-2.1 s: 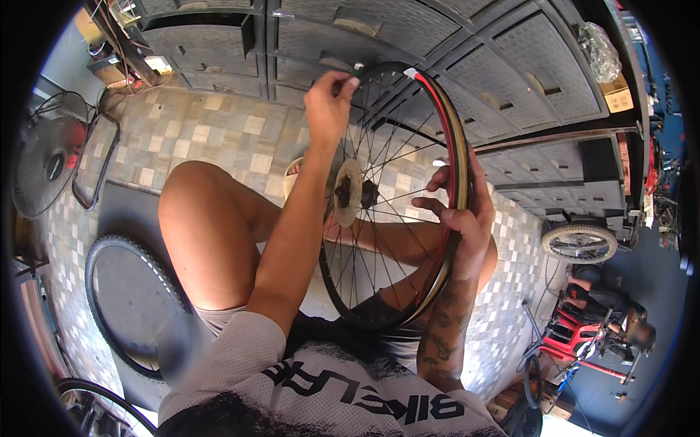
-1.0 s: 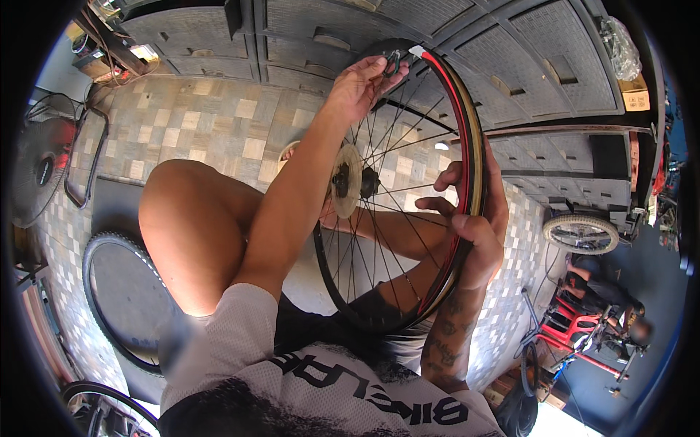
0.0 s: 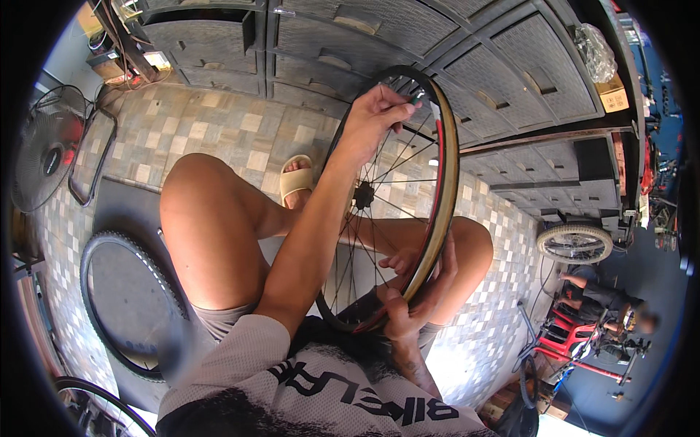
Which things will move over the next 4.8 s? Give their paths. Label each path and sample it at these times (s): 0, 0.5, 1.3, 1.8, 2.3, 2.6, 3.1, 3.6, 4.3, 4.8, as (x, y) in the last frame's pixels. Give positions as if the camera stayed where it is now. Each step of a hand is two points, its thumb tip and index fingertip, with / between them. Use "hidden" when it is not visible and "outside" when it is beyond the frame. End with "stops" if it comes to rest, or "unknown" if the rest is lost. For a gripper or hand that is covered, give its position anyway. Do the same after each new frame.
small teal spoke wrench: (415, 99) (413, 97) (413, 98) (416, 95) (410, 102) (414, 97) (414, 99) (395, 89) stops
left hand: (409, 102)/(407, 104) (420, 106)/(414, 99) (418, 101)/(412, 99) (418, 103)/(409, 96) (407, 92)/(405, 96) (422, 100)/(414, 101) (406, 102)/(406, 99) (391, 90)/(389, 92) (395, 91)/(393, 90) (389, 85)/(392, 81)
right hand: (392, 289)/(447, 232) (401, 287)/(456, 228) stops

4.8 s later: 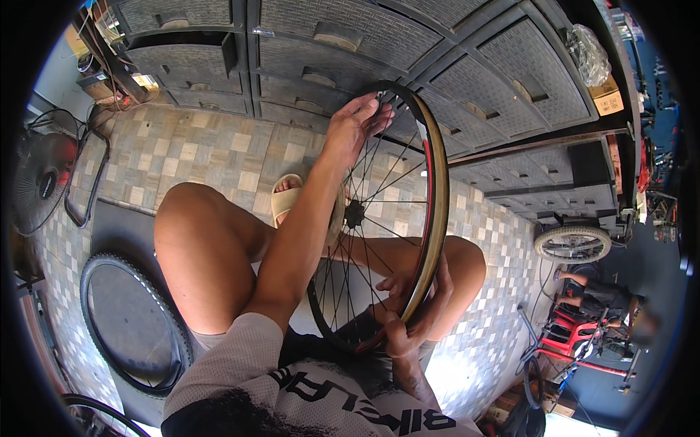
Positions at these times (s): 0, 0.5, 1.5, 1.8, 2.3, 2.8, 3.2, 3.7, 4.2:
black spoked bicycle wheel without tire: (362, 214) (363, 213) (348, 216) (343, 225) (348, 221) (350, 215) stops
small teal spoke wrench: (380, 102) (382, 104) (386, 103) (394, 101) (384, 107) (382, 103) stops
left hand: (373, 102)/(378, 97) (375, 102)/(383, 99) (390, 101)/(392, 108) (403, 107)/(394, 111) (388, 111)/(383, 110) (387, 108)/(380, 111) (385, 105)/(376, 106) stops
right hand: (391, 314)/(441, 253) (392, 313)/(445, 254) (401, 312)/(445, 261) (357, 335)/(421, 288) (386, 296)/(420, 259) (385, 303)/(415, 257) (383, 303)/(415, 258) (382, 303)/(413, 258) (384, 305)/(422, 255)

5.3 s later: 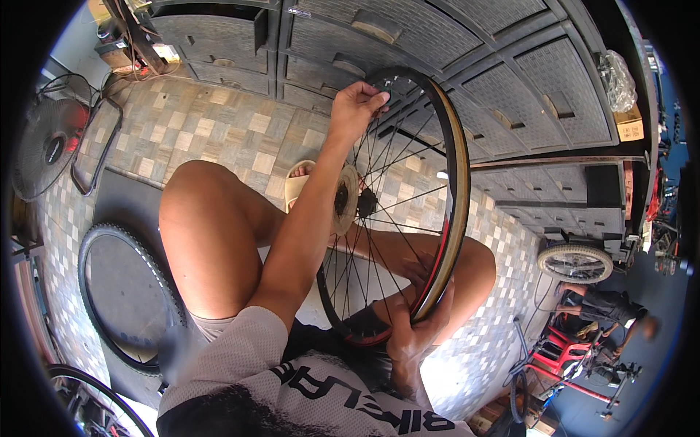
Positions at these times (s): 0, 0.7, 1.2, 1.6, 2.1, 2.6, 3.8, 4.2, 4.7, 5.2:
left hand: (385, 95)/(380, 97) (384, 89)/(385, 89) (387, 87)/(386, 88) (391, 86)/(400, 88) (381, 84)/(399, 88) (388, 91)/(396, 89) (391, 93)/(388, 95) (392, 91)/(384, 89) (386, 90)/(382, 92) (385, 88)/(373, 84)

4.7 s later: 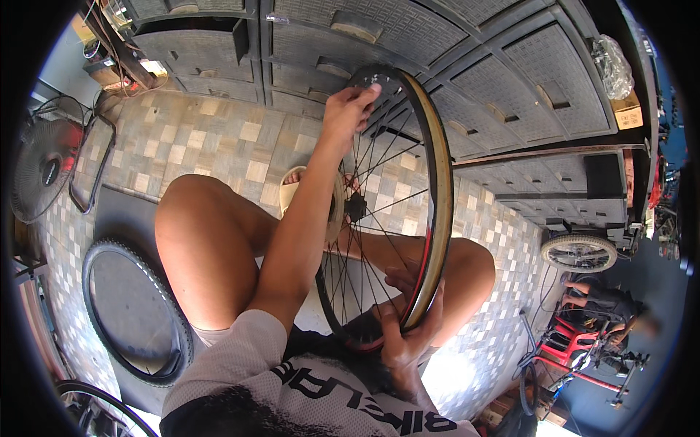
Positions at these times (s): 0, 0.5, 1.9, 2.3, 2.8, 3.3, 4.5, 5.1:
black spoked bicycle wheel without tire: (365, 208) (365, 208) (367, 207) (367, 210) (363, 230) (374, 237) (369, 233) (369, 222)
small teal spoke wrench: (373, 85) (368, 86) (373, 85) (377, 86) (330, 94) (393, 105) (350, 109) (345, 98)
left hand: (372, 91)/(369, 94) (371, 89)/(359, 85) (374, 90)/(370, 89) (377, 94)/(375, 92) (339, 91)/(332, 91) (394, 109)/(391, 109) (351, 106)/(352, 107) (354, 91)/(356, 97)
right hand: (390, 310)/(415, 266) (390, 310)/(415, 266) (392, 311)/(419, 267) (424, 268)/(492, 214) (422, 151)/(423, 115) (435, 263)/(473, 196) (423, 287)/(464, 213) (427, 287)/(470, 207)

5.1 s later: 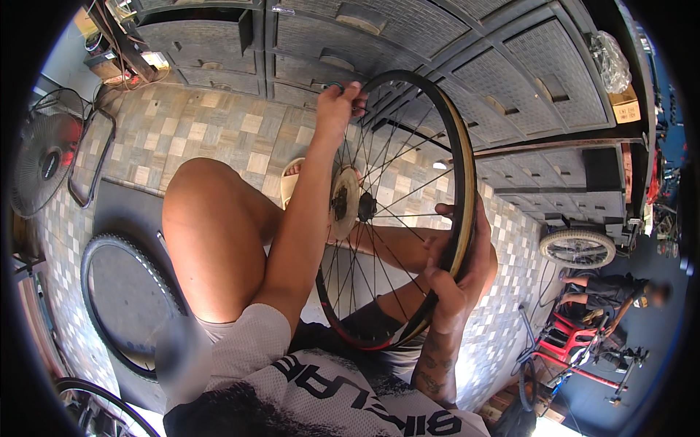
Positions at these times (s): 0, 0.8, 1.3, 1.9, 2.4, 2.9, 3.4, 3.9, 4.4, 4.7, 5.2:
small teal spoke wrench: (348, 90) (361, 84) (347, 95) (358, 94) (372, 93) (412, 108) (416, 117) (419, 115) (418, 116) (426, 111) (410, 113)
left hand: (357, 83)/(359, 88) (387, 81)/(383, 86) (368, 95)/(367, 97) (363, 115)/(347, 137) (380, 107)/(369, 113) (411, 108)/(414, 107) (407, 104)/(426, 113) (411, 111)/(424, 112) (414, 109)/(425, 110) (431, 116)/(425, 113) (405, 105)/(404, 112)
right hand: (433, 271)/(474, 193) (431, 275)/(472, 195) (431, 280)/(467, 213) (422, 271)/(460, 214) (423, 272)/(461, 217) (425, 273)/(462, 216) (425, 276)/(462, 219) (425, 277)/(463, 218) (423, 280)/(463, 220) (428, 278)/(467, 218) (422, 275)/(459, 215)

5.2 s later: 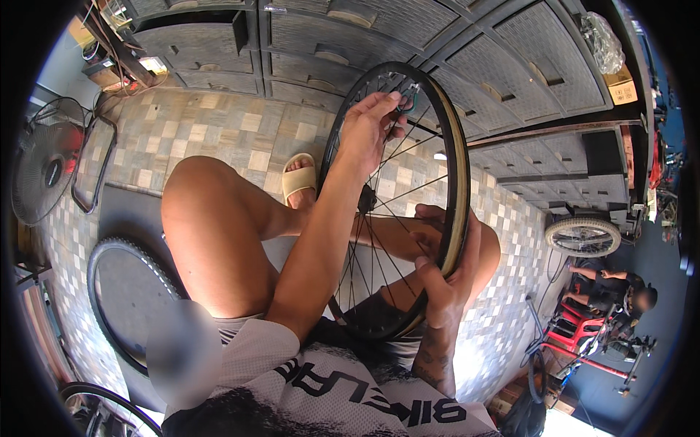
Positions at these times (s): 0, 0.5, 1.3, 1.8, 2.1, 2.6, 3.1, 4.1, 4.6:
black spoked bicycle wheel without tire: (376, 200) (371, 200) (386, 197) (401, 196) (384, 204) (370, 201) stops
small teal spoke wrench: (405, 102) (401, 92) (400, 95) (388, 88) (405, 95) (403, 96) (408, 98) (401, 95) (410, 105)
left hand: (399, 94)/(398, 101) (403, 91)/(408, 94) (404, 101)/(396, 103) (390, 95)/(387, 95) (406, 101)/(400, 102) (397, 90)/(398, 100) (409, 95)/(412, 94) (410, 100)/(409, 101) (408, 92)/(417, 100)
right hand: (422, 260)/(457, 199) (420, 261)/(453, 198) (406, 270)/(438, 201) (394, 263)/(432, 196) (410, 266)/(447, 199) (415, 266)/(452, 200) (421, 268)/(459, 206) (443, 240)/(438, 221) (468, 233)/(449, 219)

